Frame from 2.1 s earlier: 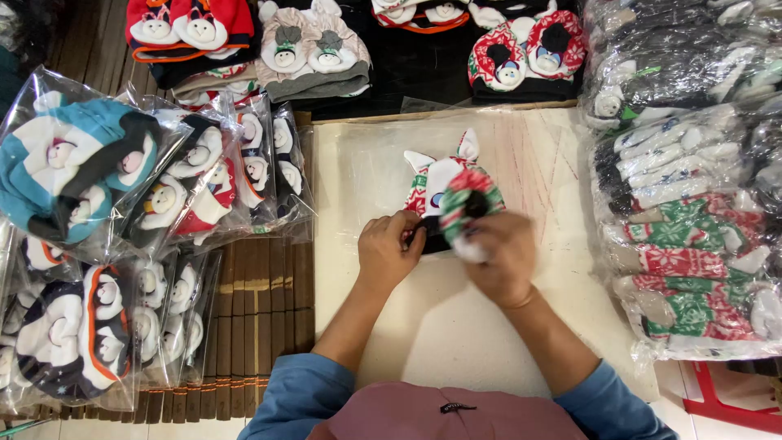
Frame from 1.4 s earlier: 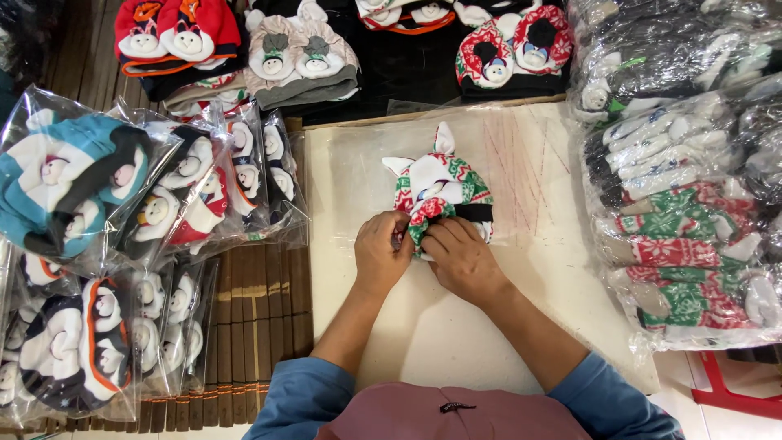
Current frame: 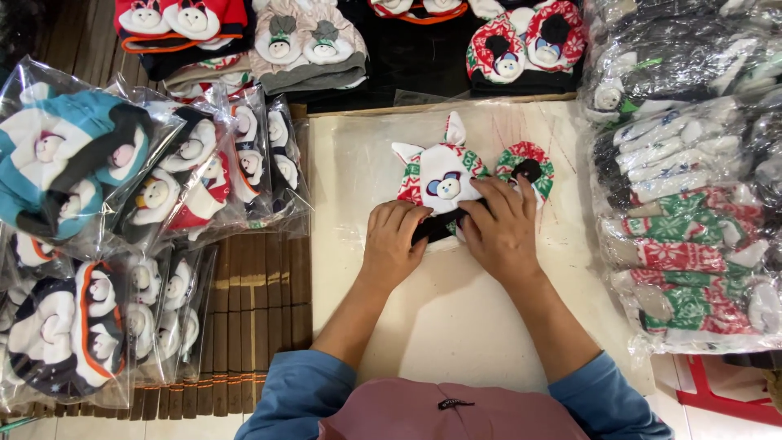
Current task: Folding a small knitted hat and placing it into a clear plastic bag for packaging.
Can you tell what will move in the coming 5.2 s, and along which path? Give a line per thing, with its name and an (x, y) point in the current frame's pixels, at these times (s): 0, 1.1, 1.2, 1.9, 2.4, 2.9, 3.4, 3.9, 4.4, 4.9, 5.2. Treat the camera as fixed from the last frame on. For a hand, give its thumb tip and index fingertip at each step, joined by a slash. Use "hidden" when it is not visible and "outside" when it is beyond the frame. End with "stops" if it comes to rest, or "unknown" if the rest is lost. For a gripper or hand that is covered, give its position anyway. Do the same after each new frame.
red, green and white knitted hat with ears: (442, 186) (450, 185) (448, 186) (454, 188) (451, 186) (450, 187) (452, 189) (451, 193) stops
left hand: (424, 234)/(429, 210) (433, 232)/(450, 217) (432, 230)/(450, 216) (429, 233)/(444, 211) (432, 228)/(442, 218) (428, 232)/(430, 205) (424, 232)/(425, 208) (427, 236)/(446, 204) (425, 232)/(450, 208) stops
right hand: (467, 212)/(462, 205) (480, 204)/(485, 193) (481, 207)/(486, 195) (503, 225)/(513, 207) (477, 213)/(476, 196) (479, 214)/(482, 190) (498, 221)/(496, 203) (494, 193)/(493, 182) (504, 188)/(507, 185) (437, 157)/(438, 130) (430, 140)/(422, 127)

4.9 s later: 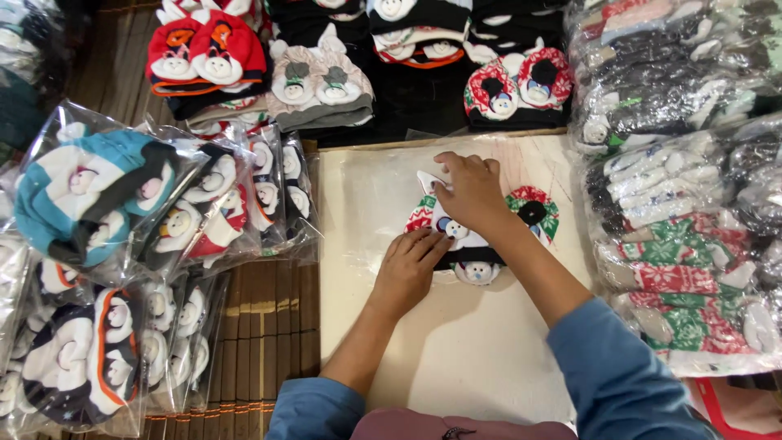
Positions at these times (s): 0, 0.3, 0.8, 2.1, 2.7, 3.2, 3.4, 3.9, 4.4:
red, green and white knitted hat with ears: (452, 227) (451, 226) (454, 209) (450, 220) (466, 216) stops
red and green knitted bootie: (533, 214) (533, 214) (533, 214) (506, 216) (471, 229) (476, 236) (474, 234) (467, 243) (461, 246)
left hand: (434, 256)/(450, 240) (435, 254)/(451, 238) (432, 257)/(439, 245) (440, 257)/(436, 245) (428, 253)/(427, 244) (441, 256)/(437, 248) (441, 256)/(436, 249) (441, 252)/(439, 243) (444, 251)/(447, 245)
right hand: (437, 187)/(437, 162) (431, 171)/(423, 159) (429, 223)/(433, 210) (481, 257)/(490, 253) (450, 270)/(444, 261) (447, 273)/(444, 266) (445, 274)/(446, 266) (436, 277)/(444, 257) (439, 277)/(445, 263)

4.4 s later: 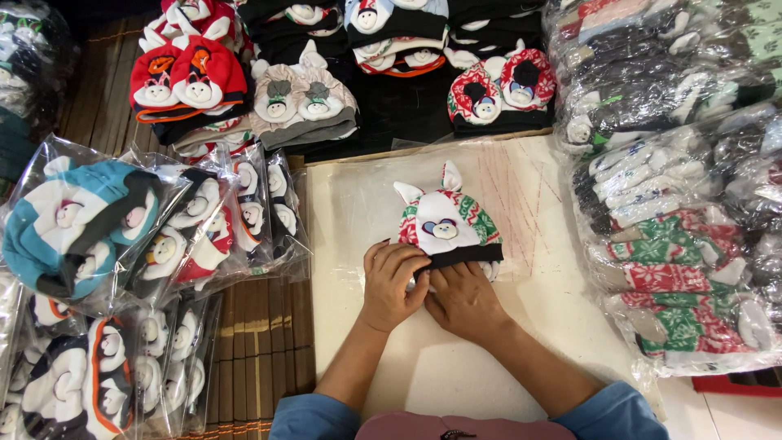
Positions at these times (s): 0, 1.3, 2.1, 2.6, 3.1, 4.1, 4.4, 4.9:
left hand: (427, 269)/(430, 262) (421, 268)/(422, 260) (417, 267)/(422, 256) (419, 267)/(422, 257) (398, 256)/(401, 253) (423, 271)/(422, 262) (428, 275)/(423, 262) (415, 270)/(423, 257)
right hand: (427, 293)/(432, 278) (434, 286)/(431, 286) (444, 288)/(450, 282) (447, 282)/(449, 277) (428, 286)/(432, 273) (426, 284)/(432, 277) (458, 271)/(454, 261) (500, 247)/(489, 241)

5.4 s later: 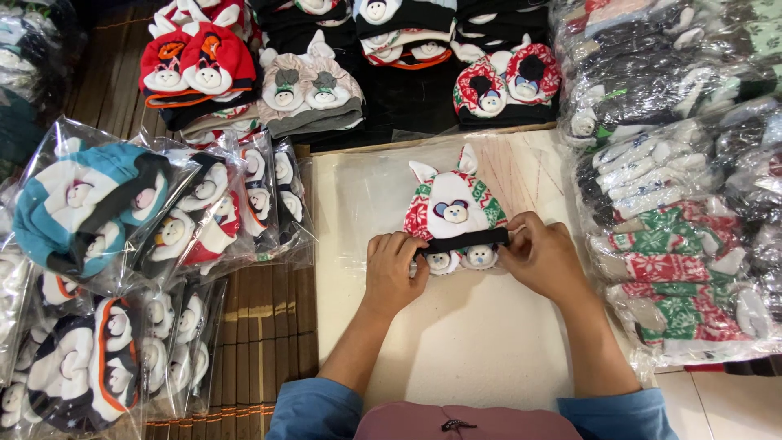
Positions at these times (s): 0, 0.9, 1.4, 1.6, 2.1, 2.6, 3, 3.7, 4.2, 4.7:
right hand: (502, 256)/(511, 232) (491, 251)/(501, 233) (497, 242)/(502, 229) (496, 239)/(494, 224) (458, 272)/(466, 255) (456, 260)/(454, 254) (460, 260)/(457, 253) (459, 263)/(459, 250) (443, 267)/(447, 262) (447, 270)/(450, 264)

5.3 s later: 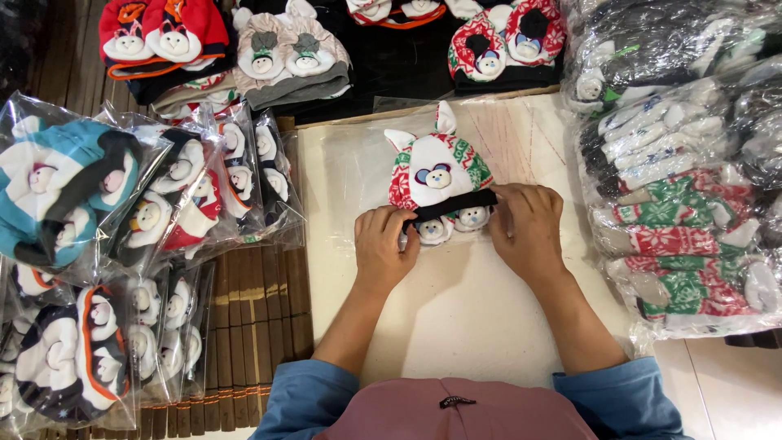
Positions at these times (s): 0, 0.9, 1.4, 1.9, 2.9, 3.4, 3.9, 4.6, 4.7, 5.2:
red, green and white knitted hat with ears: (440, 178) (437, 176) (439, 178) (438, 178) (438, 180) (435, 187) (436, 217) (426, 218) (422, 218) (507, 158)
red and green knitted bootie: (433, 230) (433, 230) (433, 230) (433, 230) (433, 230) (435, 227) (461, 267) hidden hidden hidden
red and green knitted bootie: (470, 218) (470, 218) (462, 219) (468, 218) (468, 218) (471, 222) (487, 230) hidden hidden hidden
clear plastic bag: (407, 177) (407, 177) (407, 177) (407, 177) (407, 177) (407, 177) (407, 177) (407, 177) (407, 177) (406, 214)
left hand: (410, 227)/(414, 217) (403, 224)/(407, 214) (407, 227)/(412, 218) (412, 226)/(408, 205) (396, 237)/(417, 209) (407, 232)/(419, 217) (431, 286)/(442, 260) (429, 268)/(435, 247) (427, 262)/(432, 241) (434, 280)/(416, 238)
right hand: (496, 209)/(493, 192) (489, 211)/(489, 200) (441, 233)/(441, 228) (490, 213)/(484, 194) (490, 206)/(484, 198) (448, 249)/(462, 196) (455, 230)/(488, 196) (446, 264)/(445, 223) (437, 282)/(432, 231) (519, 191)/(542, 173)

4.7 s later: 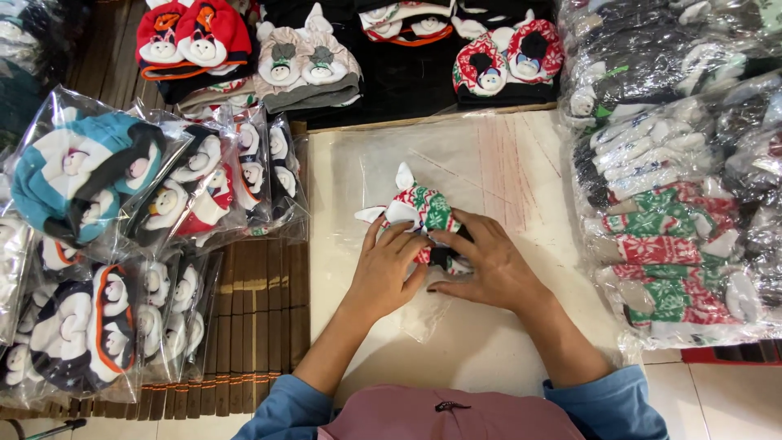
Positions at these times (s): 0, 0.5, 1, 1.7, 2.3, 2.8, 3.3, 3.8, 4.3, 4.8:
red, green and white knitted hat with ears: (422, 221) (504, 167) (484, 181) (480, 179) (475, 183) (469, 187) (444, 316) (477, 286) (479, 275) (460, 255)
clear plastic bag: (413, 214) (406, 217) (413, 199) (407, 194) (407, 190) (403, 188) (410, 194) (414, 198) (411, 202) (404, 209)
left hand: (425, 264)/(430, 244) (431, 282)/(415, 241) (436, 269)/(433, 236) (472, 291)/(460, 255) (420, 256)/(413, 246) (381, 238)/(383, 231) (387, 232)/(383, 228) (389, 237)/(386, 235) (393, 237)/(396, 232) (410, 251)/(424, 232)
right hand: (433, 283)/(429, 233) (515, 199)/(538, 182) (492, 204)/(512, 188) (492, 205)/(510, 188) (485, 211)/(502, 194) (482, 212)/(498, 195) (501, 343)/(498, 312) (519, 322)/(523, 292) (512, 305)/(518, 280) (482, 295)/(488, 267)

